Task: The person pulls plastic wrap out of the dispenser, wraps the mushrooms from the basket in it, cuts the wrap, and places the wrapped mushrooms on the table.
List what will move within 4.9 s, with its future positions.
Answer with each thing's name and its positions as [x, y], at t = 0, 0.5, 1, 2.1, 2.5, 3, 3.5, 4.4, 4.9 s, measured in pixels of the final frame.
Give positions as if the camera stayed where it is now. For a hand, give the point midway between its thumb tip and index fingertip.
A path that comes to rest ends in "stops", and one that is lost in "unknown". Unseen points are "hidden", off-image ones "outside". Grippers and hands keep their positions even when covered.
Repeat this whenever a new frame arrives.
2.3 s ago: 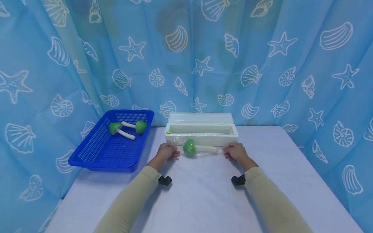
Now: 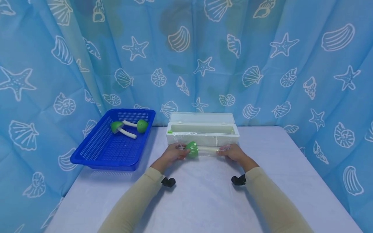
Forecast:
clear plastic wrap sheet: [203, 146] [205, 143] [206, 142] [196, 139] stops
left hand: [191, 147] [191, 144] [190, 143] [177, 141] [171, 135] [176, 132] stops
right hand: [221, 149] [220, 148] [220, 149] [231, 142] [213, 134] [196, 131] [183, 132] [173, 133] [174, 132]

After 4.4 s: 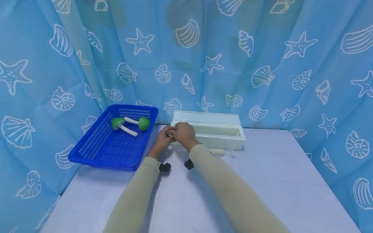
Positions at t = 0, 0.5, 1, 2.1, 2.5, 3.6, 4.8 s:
green-capped toy mushroom: [214, 151] [214, 151] [214, 151] [214, 151] [214, 151] [214, 151] [221, 162]
clear plastic wrap sheet: [217, 149] [217, 149] [217, 149] [217, 149] [217, 149] [217, 149] [231, 160]
left hand: [180, 133] [180, 133] [180, 134] [181, 135] [181, 135] [182, 131] [191, 144]
right hand: [176, 133] [177, 132] [180, 132] [210, 133] [227, 134] [235, 138] [222, 153]

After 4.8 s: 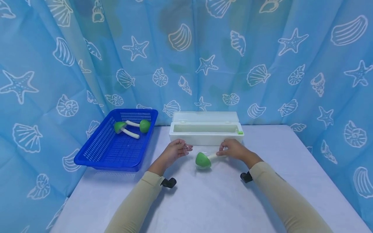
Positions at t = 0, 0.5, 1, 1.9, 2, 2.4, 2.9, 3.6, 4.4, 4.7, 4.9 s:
green-capped toy mushroom: [209, 159] [206, 153] [208, 153] [205, 152] [205, 152] [206, 152] [204, 150] [207, 151] stops
left hand: [189, 143] [193, 142] [207, 156] [200, 144] [200, 143] [202, 143] [201, 139] [200, 138] [196, 143] stops

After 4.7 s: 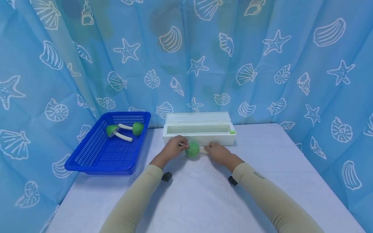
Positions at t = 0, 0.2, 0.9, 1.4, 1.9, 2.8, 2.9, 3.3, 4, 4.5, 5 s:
green-capped toy mushroom: [199, 150] [199, 151] [199, 154] [199, 155] [199, 154] [188, 155] [190, 153] [191, 153] [199, 150] stops
clear plastic wrap sheet: [199, 149] [199, 150] [199, 154] [199, 154] [199, 154] [190, 155] [191, 153] [192, 152] [199, 149] stops
left hand: [191, 145] [193, 145] [195, 145] [196, 142] [195, 144] [187, 139] [185, 136] [193, 138] [193, 138] [193, 137] [195, 140]

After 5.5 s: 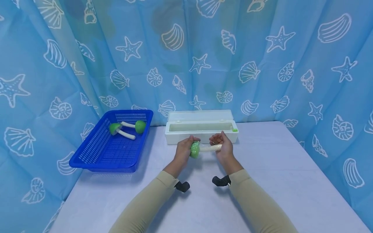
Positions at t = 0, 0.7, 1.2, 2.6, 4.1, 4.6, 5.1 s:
green-capped toy mushroom: [203, 149] [200, 150] [199, 150] [219, 150] hidden [274, 154] [274, 154]
clear plastic wrap sheet: [204, 149] [201, 150] [199, 150] [220, 150] hidden [275, 154] [275, 154]
left hand: [198, 136] [199, 138] [196, 137] [167, 130] [169, 132] stops
right hand: [220, 133] [212, 139] [208, 144] [231, 154] unknown

